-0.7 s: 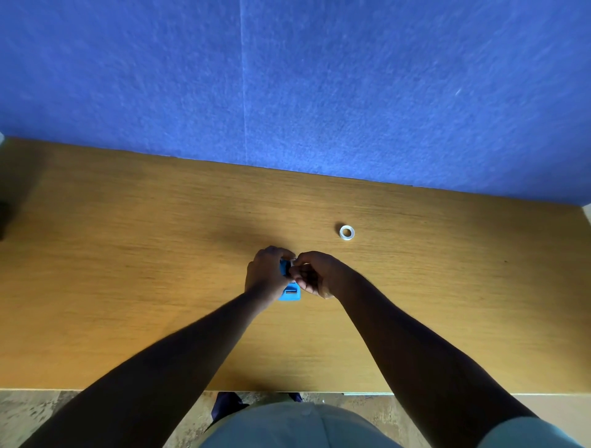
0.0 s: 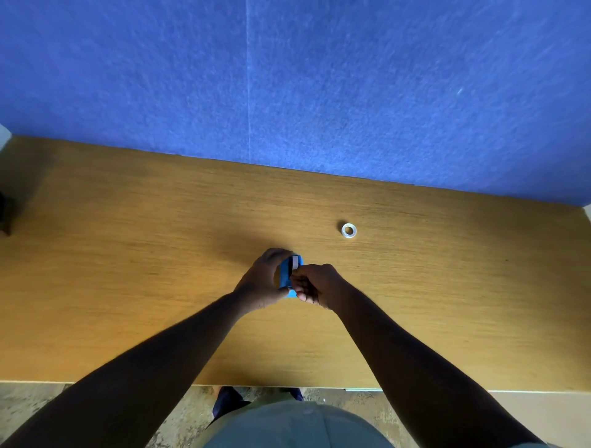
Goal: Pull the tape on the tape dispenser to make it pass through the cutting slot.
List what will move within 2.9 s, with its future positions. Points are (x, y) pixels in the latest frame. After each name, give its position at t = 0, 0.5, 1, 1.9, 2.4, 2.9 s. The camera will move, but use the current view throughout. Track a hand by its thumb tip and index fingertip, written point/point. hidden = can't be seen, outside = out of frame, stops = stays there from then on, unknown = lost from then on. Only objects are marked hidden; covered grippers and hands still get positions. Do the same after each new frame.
clear tape strip from the dispenser roll: (295, 268) (296, 272) (295, 281) stops
left hand: (288, 291)/(291, 253) (288, 295)/(290, 250) (289, 294)/(289, 249) (287, 294)/(289, 250) (289, 296)/(289, 250) (274, 288)/(278, 248)
right hand: (296, 274)/(293, 282) (295, 280)/(293, 287) (293, 294)/(293, 297) (295, 290)/(290, 302) (308, 303)/(299, 305) (324, 282)/(316, 281)

